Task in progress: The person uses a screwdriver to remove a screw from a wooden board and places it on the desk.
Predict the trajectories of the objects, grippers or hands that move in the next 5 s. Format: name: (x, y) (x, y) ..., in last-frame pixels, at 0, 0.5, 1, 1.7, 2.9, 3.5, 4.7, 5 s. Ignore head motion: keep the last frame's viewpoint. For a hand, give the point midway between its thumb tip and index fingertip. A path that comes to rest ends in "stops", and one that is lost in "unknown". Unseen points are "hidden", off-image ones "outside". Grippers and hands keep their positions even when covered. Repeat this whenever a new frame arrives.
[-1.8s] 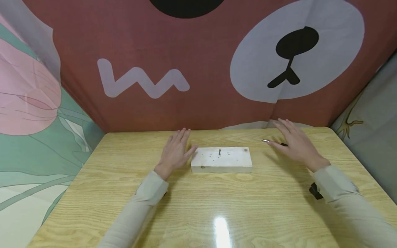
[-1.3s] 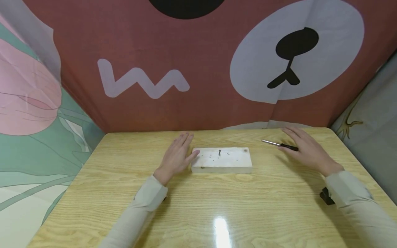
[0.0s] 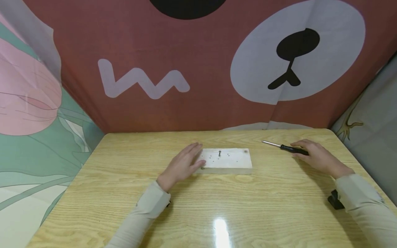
black-handled screwdriver: (285, 147) (285, 147) (285, 147) (282, 147) (281, 148) (275, 146) (255, 141) (252, 141)
right hand: (293, 150) (296, 151) (296, 151) (296, 151) (294, 152) (290, 148) (276, 145) (272, 146)

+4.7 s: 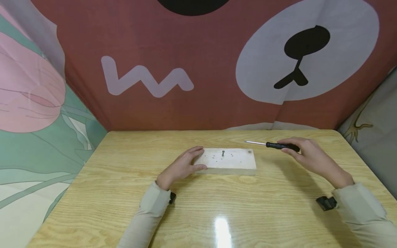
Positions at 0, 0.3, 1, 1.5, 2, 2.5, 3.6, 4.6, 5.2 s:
black-handled screwdriver: (272, 145) (269, 146) (259, 145) (251, 148) (248, 147) (246, 145) (238, 137) (230, 132) (228, 134)
right hand: (281, 146) (278, 147) (267, 146) (259, 147) (256, 146) (254, 143) (245, 129) (232, 122) (229, 124)

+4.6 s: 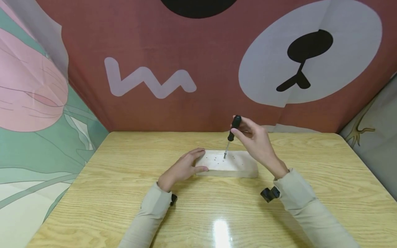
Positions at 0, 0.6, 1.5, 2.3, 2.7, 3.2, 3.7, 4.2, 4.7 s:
right hand: (235, 124) (231, 126) (228, 129) stops

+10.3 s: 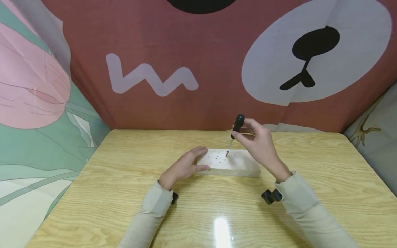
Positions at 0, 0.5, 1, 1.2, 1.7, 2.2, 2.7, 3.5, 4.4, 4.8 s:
black-handled screwdriver: (235, 132) (238, 133) (246, 132) (249, 132) (257, 134) (260, 135) (261, 136) (263, 137) (280, 144) (288, 149)
small dark metal screw: (227, 154) (227, 154) (227, 154) (227, 154) (227, 154) (228, 153) (228, 152) (228, 151) (215, 151) (206, 151)
left hand: (211, 158) (212, 156) (220, 151) (224, 151) (230, 153) (232, 153) (232, 153) (231, 153) (218, 151) (209, 152)
right hand: (236, 130) (239, 131) (247, 131) (251, 131) (257, 133) (261, 134) (262, 134) (265, 134) (283, 145) (292, 151)

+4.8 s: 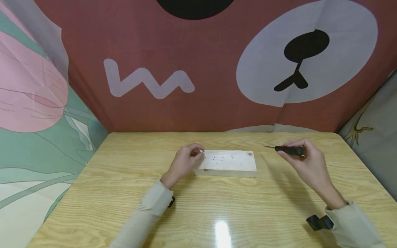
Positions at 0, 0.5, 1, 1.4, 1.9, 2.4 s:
black-handled screwdriver: (282, 149) (290, 153) (291, 155) (290, 157) (293, 158) (293, 162)
small dark metal screw: (203, 152) (193, 153) (188, 154) (186, 155) (184, 156) (184, 159)
left hand: (206, 153) (196, 153) (190, 155) (188, 156) (186, 157) (185, 160)
right hand: (286, 151) (292, 155) (294, 156) (293, 157) (296, 158) (299, 163)

